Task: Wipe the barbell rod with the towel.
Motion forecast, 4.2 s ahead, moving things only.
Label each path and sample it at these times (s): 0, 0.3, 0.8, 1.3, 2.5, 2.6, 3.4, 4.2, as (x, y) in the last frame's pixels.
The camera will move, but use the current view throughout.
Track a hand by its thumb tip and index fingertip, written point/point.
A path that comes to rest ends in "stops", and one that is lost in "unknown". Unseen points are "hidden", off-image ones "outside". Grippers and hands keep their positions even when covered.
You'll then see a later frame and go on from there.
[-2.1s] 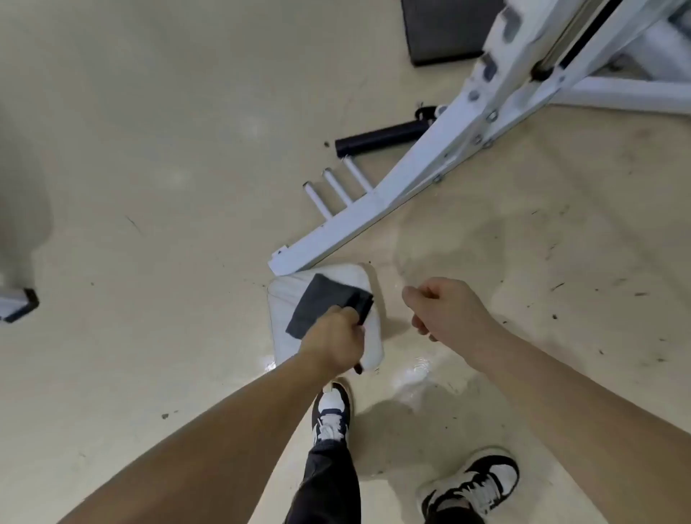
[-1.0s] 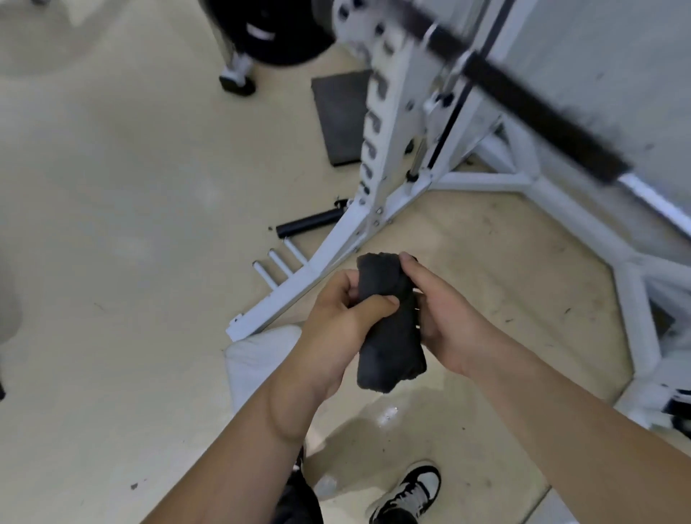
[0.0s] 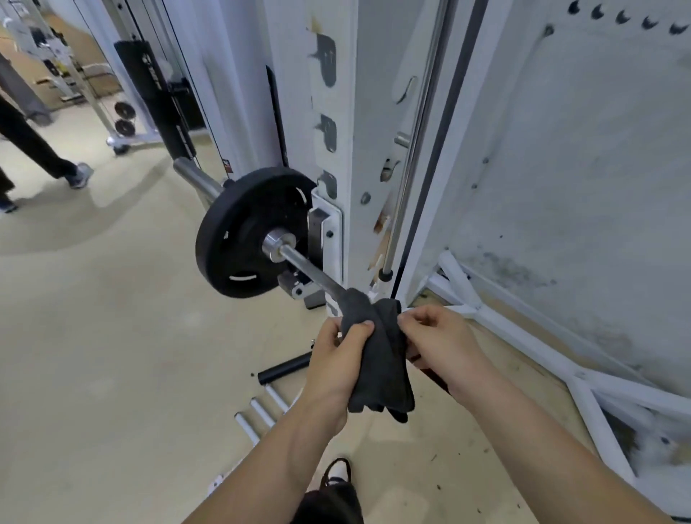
dark gray towel: (378, 354) (289, 273) (294, 251) (294, 249) (329, 303) (305, 272) (339, 277) (379, 335)
left hand: (364, 320)/(359, 330) (287, 255)/(278, 246) (293, 253)/(288, 248) (281, 254)/(285, 248) (318, 294)/(321, 292) (291, 259)/(289, 258) (348, 294)/(349, 282) (393, 312)/(384, 314)
right hand: (398, 313)/(396, 323) (370, 286)/(367, 296) (331, 287)/(343, 298) (330, 285)/(339, 295) (360, 309)/(363, 309) (358, 308)/(362, 309) (373, 333)/(382, 330) (405, 352)/(415, 352)

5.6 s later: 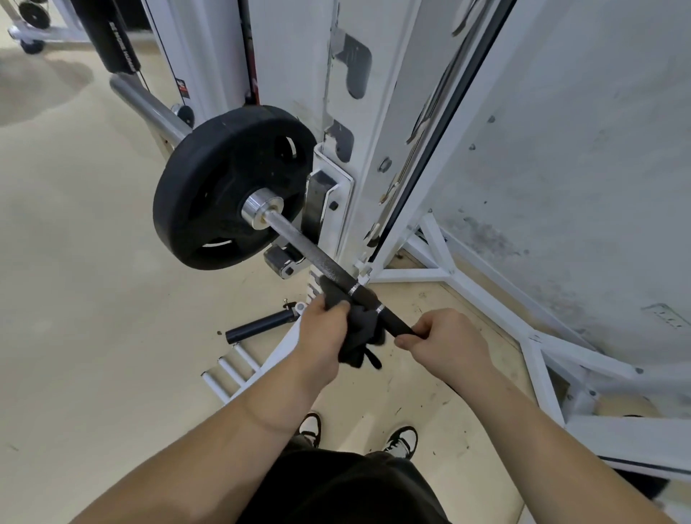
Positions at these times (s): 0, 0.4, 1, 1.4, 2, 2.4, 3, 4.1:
dark gray towel: (355, 322) (354, 319) (452, 400) (435, 404) (444, 338) (458, 355) (491, 377) (477, 420)
left hand: (348, 310)/(355, 301) (348, 313)/(357, 302) (423, 384)/(443, 369) (418, 363)/(425, 369) (451, 358)/(437, 351) (465, 392)/(464, 381) (473, 397)/(480, 382) (468, 417)/(465, 399)
right hand: (398, 338)/(415, 345) (420, 341)/(421, 330) (485, 391)/(479, 382) (487, 399)/(484, 392) (493, 413)/(496, 419) (504, 418)/(507, 411) (552, 456)/(552, 434) (555, 469)/(555, 471)

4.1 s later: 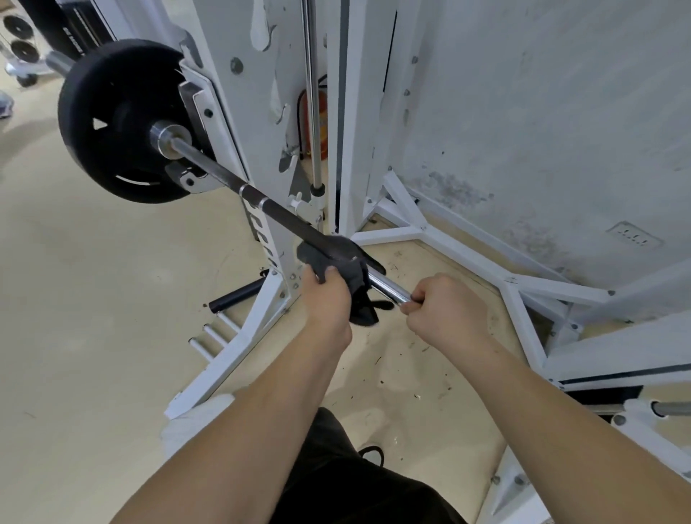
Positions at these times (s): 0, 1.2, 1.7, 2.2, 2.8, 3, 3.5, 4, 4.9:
dark gray towel: (345, 274) (422, 295) (493, 339) (539, 367) (484, 329) (529, 361) (456, 312) (565, 441) (491, 350)
left hand: (335, 271)/(335, 260) (436, 320)/(451, 303) (470, 347)/(483, 328) (521, 388)/(537, 364) (456, 349)/(469, 335) (517, 394)/(543, 367) (459, 345)/(466, 316) (543, 410)/(569, 401) (515, 342)/(494, 345)
right hand: (409, 302)/(412, 306) (482, 328)/(472, 336) (544, 396)/(550, 375) (629, 470)/(628, 463) (615, 448)/(624, 450) (613, 449)/(622, 449) (603, 446)/(626, 450) (637, 457)/(636, 423) (608, 458)/(609, 435)

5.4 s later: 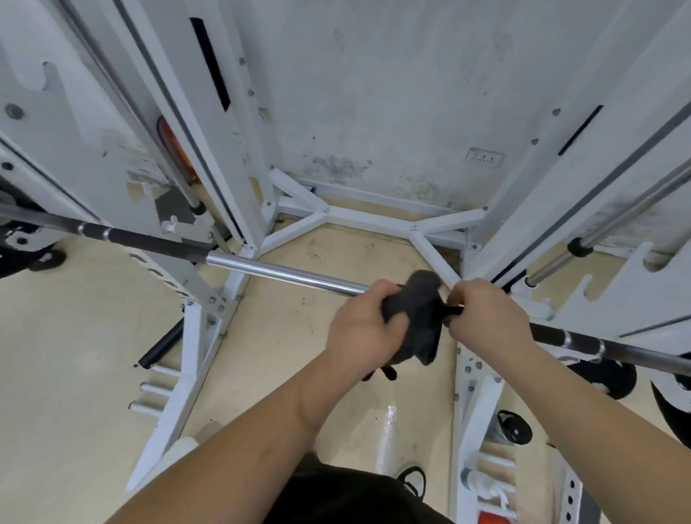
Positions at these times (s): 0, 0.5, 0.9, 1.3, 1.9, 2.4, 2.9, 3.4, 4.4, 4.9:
dark gray towel: (413, 319) (209, 276) (309, 296) (442, 328) (458, 315) (470, 318) (504, 318) (522, 325) (533, 325) (551, 331)
left hand: (399, 310)/(405, 295) (214, 273)/(197, 273) (322, 295)/(298, 292) (443, 319)/(425, 302) (451, 326)/(449, 301) (472, 321)/(461, 307) (510, 324)/(496, 312) (518, 323)/(502, 311) (518, 318)/(512, 318) (518, 330)/(519, 313)
right hand: (454, 311)/(452, 306) (384, 296)/(387, 275) (415, 312)/(413, 292) (476, 334)/(470, 311) (492, 320)/(488, 323) (572, 340)/(564, 340) (571, 340)/(564, 337) (565, 344)/(566, 336) (617, 344)/(611, 347) (615, 348)/(616, 345)

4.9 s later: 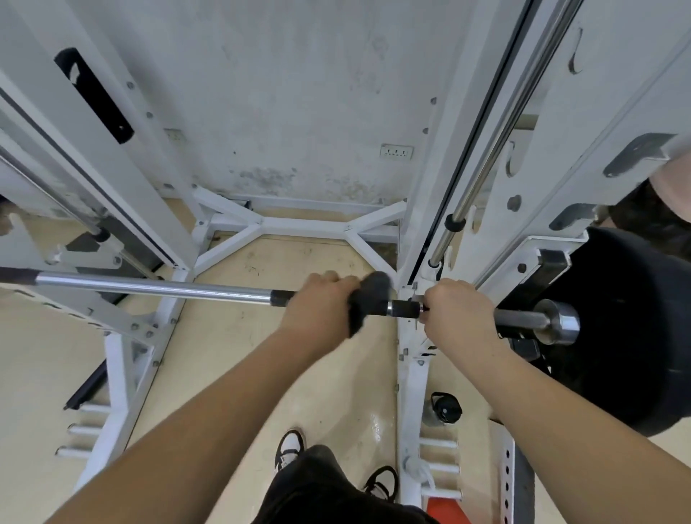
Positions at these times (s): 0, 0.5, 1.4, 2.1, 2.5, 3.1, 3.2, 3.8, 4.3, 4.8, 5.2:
dark gray towel: (368, 300) (344, 359) (319, 334) (410, 337) (378, 332) (436, 282) (452, 318) (466, 319) (484, 334) (530, 313) (585, 334)
left hand: (336, 304)/(340, 288) (328, 357)/(330, 348) (286, 310)/(297, 322) (393, 313)/(391, 325) (359, 313)/(353, 322) (446, 309)/(419, 305) (450, 321)/(430, 308) (463, 320)/(458, 306) (496, 319)/(482, 308) (525, 344)/(535, 325) (584, 344)/(585, 324)
right hand: (429, 308)/(433, 306) (433, 317)/(430, 310) (432, 312)/(431, 306) (438, 313)/(431, 313) (477, 332)/(484, 320) (499, 342)/(509, 333) (505, 340)/(511, 332) (634, 301)/(664, 273) (639, 292)/(672, 293) (635, 287)/(669, 274) (633, 290)/(672, 275)

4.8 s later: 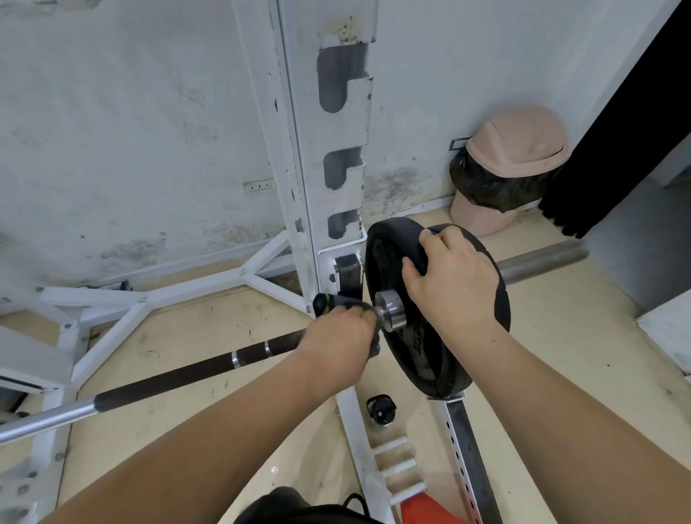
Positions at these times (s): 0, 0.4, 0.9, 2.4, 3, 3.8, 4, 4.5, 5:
dark gray towel: (354, 313) (387, 319) (367, 334) (336, 370) (338, 368) (340, 339) (285, 376) (259, 381) (290, 360)
left hand: (357, 344)/(363, 322) (385, 330)/(389, 309) (355, 343)/(363, 315) (346, 352)/(375, 318) (348, 349)/(374, 317) (326, 347)/(328, 321) (289, 343)/(290, 337) (268, 346)/(265, 346) (300, 332)/(291, 332)
right hand: (413, 263)/(431, 244) (413, 266)/(433, 244) (416, 265)/(435, 245) (412, 261)/(431, 243) (413, 261)/(431, 243) (409, 264)/(424, 245) (361, 323)/(364, 312) (351, 338)/(370, 351) (348, 336)/(366, 343)

